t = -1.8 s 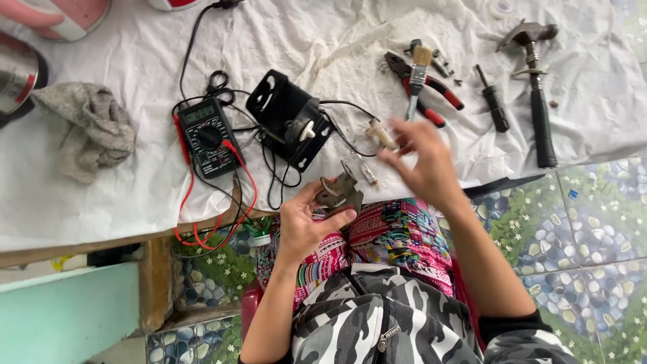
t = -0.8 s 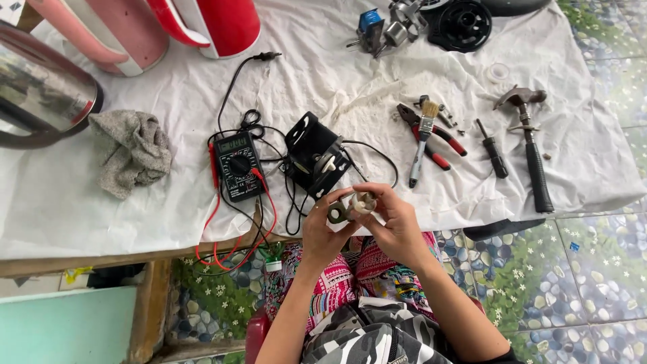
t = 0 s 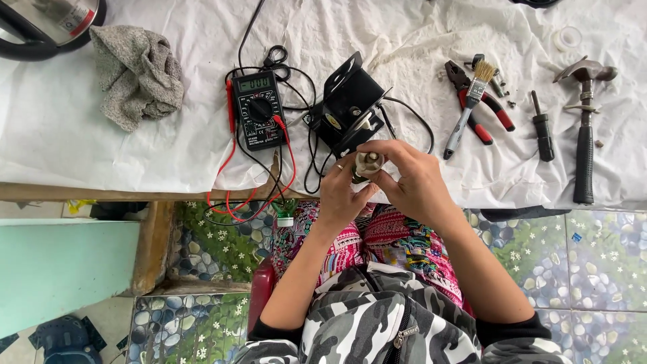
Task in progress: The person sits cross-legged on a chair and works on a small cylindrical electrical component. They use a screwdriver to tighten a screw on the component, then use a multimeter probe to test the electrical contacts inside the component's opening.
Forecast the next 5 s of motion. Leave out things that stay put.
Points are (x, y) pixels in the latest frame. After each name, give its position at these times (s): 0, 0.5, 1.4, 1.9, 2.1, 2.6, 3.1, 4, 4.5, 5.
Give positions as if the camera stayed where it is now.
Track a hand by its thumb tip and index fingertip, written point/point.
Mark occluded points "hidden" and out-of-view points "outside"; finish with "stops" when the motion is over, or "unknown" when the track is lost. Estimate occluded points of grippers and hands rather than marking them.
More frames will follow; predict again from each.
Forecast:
dark metal bracket: (359, 175) (357, 180) (357, 183) (357, 181) (358, 179) (373, 178) (386, 188) (385, 184) (364, 174) (354, 174)
white plastic cylindrical component: (369, 162) (359, 170) (365, 178) (362, 176) (364, 173) (387, 163) (399, 183) (398, 180) (371, 172) (363, 168)
left hand: (375, 179)/(364, 156) (375, 179)/(364, 159) (381, 175)/(371, 152) (381, 177)/(373, 153) (381, 177)/(371, 153) (381, 193)/(379, 152) (374, 206)/(387, 170) (386, 199)/(387, 167) (382, 187)/(374, 153) (381, 186)/(365, 154)
right hand: (363, 167)/(359, 146) (359, 175)/(349, 158) (371, 176)/(362, 168) (365, 177)/(373, 175) (361, 177)/(372, 172) (406, 163)/(399, 154) (397, 193)/(394, 175) (399, 181)/(394, 171) (372, 170)/(371, 165) (370, 173)/(363, 153)

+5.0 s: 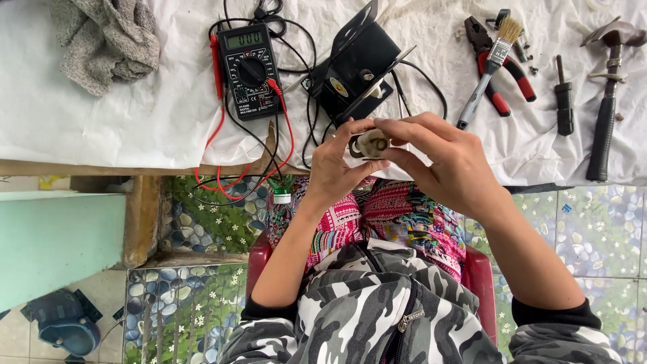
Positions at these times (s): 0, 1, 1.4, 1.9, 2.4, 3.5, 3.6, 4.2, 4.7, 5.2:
dark metal bracket: (360, 149) (354, 149) (365, 148) (394, 160) (393, 170) (386, 176) (388, 178) (379, 184) (387, 181) (394, 179)
white plastic cylindrical component: (372, 144) (359, 139) (374, 136) (414, 151) (416, 166) (404, 160) (406, 160) (400, 166) (410, 170) (414, 164)
left hand: (389, 163)/(372, 127) (384, 155)/(372, 129) (392, 154)/(374, 123) (392, 176)/(398, 137) (382, 184)/(401, 143) (381, 199)/(399, 146) (378, 199)/(395, 146) (365, 203)/(380, 156) (385, 204)/(376, 156) (390, 193)/(390, 163)
right hand: (382, 150)/(375, 127) (351, 146)/(369, 143) (402, 142)/(402, 114) (433, 142)/(434, 135) (437, 163)/(432, 154) (430, 166)/(435, 150) (431, 168)/(436, 154) (431, 174)/(432, 161) (432, 166)/(429, 160) (439, 162)/(424, 152)

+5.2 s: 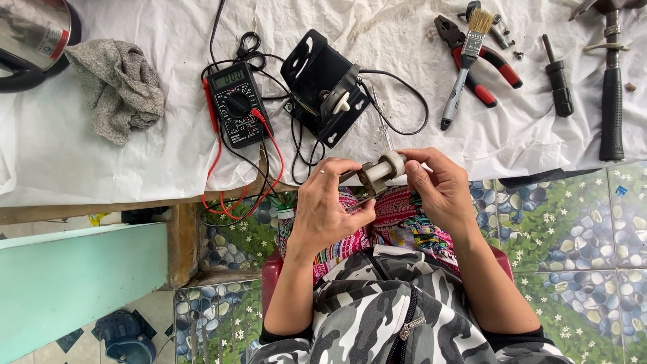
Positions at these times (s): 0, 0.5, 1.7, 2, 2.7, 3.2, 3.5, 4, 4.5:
dark metal bracket: (366, 185) (355, 173) (354, 194) (360, 203) (360, 202) (366, 198) (363, 194) (351, 205) (354, 205)
white plastic cylindrical component: (387, 168) (358, 189) (360, 182) (371, 180) (382, 185) (385, 175) (386, 175) (378, 199) (378, 196)
left hand: (366, 198)/(357, 171) (379, 189)/(347, 179) (363, 206)/(361, 170) (356, 221)/(364, 174) (359, 220)/(347, 178) (371, 214)/(360, 177) (370, 208)/(356, 174) (333, 207)/(359, 176) (341, 209)/(361, 172)
right hand: (414, 162)/(400, 154) (374, 200)/(373, 183) (375, 181)/(370, 171) (390, 178)/(380, 169) (409, 184)/(402, 174) (398, 172)/(398, 164) (406, 169)/(404, 163) (392, 205)/(391, 198) (393, 203)/(392, 194)

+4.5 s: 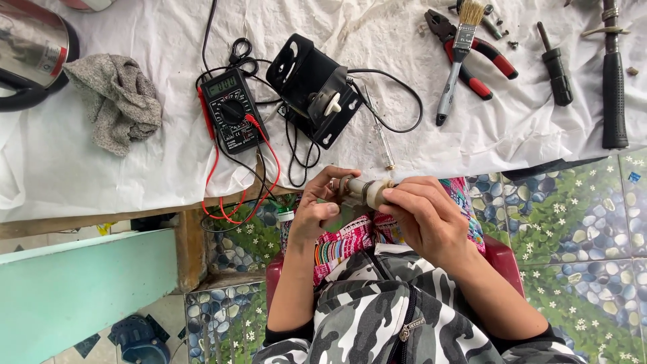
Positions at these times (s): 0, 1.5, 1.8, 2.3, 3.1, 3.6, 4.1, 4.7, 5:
dark metal bracket: (350, 202) (349, 217) (350, 216) (355, 212) (349, 213) (356, 220) (340, 208) (352, 206) (368, 181)
white plastic cylindrical component: (371, 192) (365, 207) (371, 203) (377, 199) (386, 194) (391, 197) (381, 198) (389, 187) (404, 156)
left hand: (336, 207)/(355, 169) (334, 208)/(367, 189) (338, 207)/(368, 189) (346, 212)/(359, 181) (354, 229)/(345, 193) (359, 231)/(350, 194) (346, 224)/(342, 184) (356, 220)/(349, 182) (367, 183)/(369, 152)
right hand: (383, 199)/(382, 190) (382, 217)/(369, 212) (395, 213)/(373, 209) (397, 206)/(389, 201) (409, 197)/(414, 187) (416, 200)/(413, 186) (405, 205)/(407, 192) (406, 196)/(419, 184) (426, 164)/(428, 148)

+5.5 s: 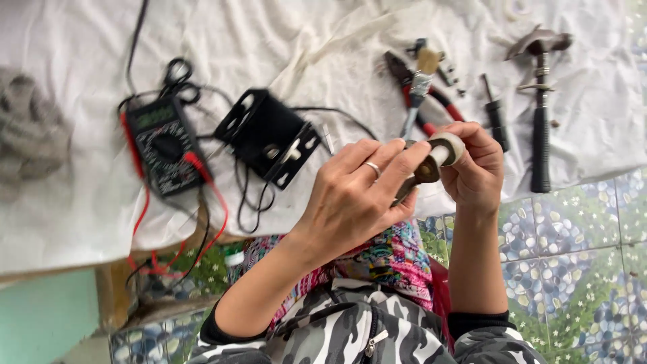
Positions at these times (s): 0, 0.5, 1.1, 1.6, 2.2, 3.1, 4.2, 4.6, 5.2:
dark metal bracket: (418, 175) (442, 111) (413, 105) (412, 110) (411, 111) (387, 115) (392, 122) (385, 127) (384, 135)
white plastic cylindrical component: (444, 151) (469, 109) (442, 104) (440, 106) (442, 106) (405, 121) (409, 129) (403, 131) (402, 141)
left hand: (409, 173)/(426, 144) (437, 117)/(450, 86) (413, 116)/(416, 77) (410, 118)/(415, 80) (409, 122)/(420, 74) (384, 140)/(409, 109) (383, 147)/(410, 119) (377, 134)/(403, 126) (384, 132)/(409, 131)
right hand: (459, 149)/(447, 136) (491, 99)/(468, 114) (459, 111)/(454, 107) (455, 112)/(451, 109) (457, 113)/(454, 110) (430, 157)/(431, 127) (419, 149)/(436, 129) (410, 154)/(431, 131) (394, 161)/(425, 132)

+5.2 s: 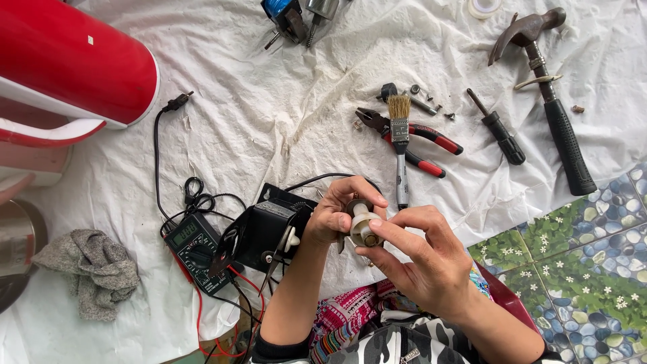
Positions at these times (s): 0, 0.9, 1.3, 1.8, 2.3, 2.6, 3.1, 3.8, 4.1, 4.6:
dark metal bracket: (352, 220) (350, 219) (329, 199) (324, 185) (306, 162) (320, 183) (322, 208) (329, 204) (329, 200) (332, 199)
white plastic cylindrical component: (366, 227) (347, 207) (321, 181) (315, 165) (295, 135) (320, 162) (344, 191) (350, 181) (351, 170) (346, 171)
small screw: (438, 107) (438, 107) (438, 107) (438, 107) (433, 99) (440, 103) (375, 211) (353, 193) hidden hidden
left hand: (347, 223)/(379, 203) (323, 221)/(359, 190) (299, 194)/(331, 164) (295, 178)/(314, 147) (283, 150)/(293, 124) (308, 175)/(318, 149) (331, 202)/(349, 174) (342, 192)/(353, 164) (347, 181)/(353, 156) (337, 178)/(351, 159)
right hand: (362, 250)/(377, 225) (466, 180)/(484, 160) (488, 143)/(488, 134) (456, 115)/(454, 107) (440, 105)/(438, 99) (443, 104)/(443, 101) (368, 219)/(373, 206) (354, 203)/(348, 196) (358, 189)/(346, 181) (348, 176)/(336, 178)

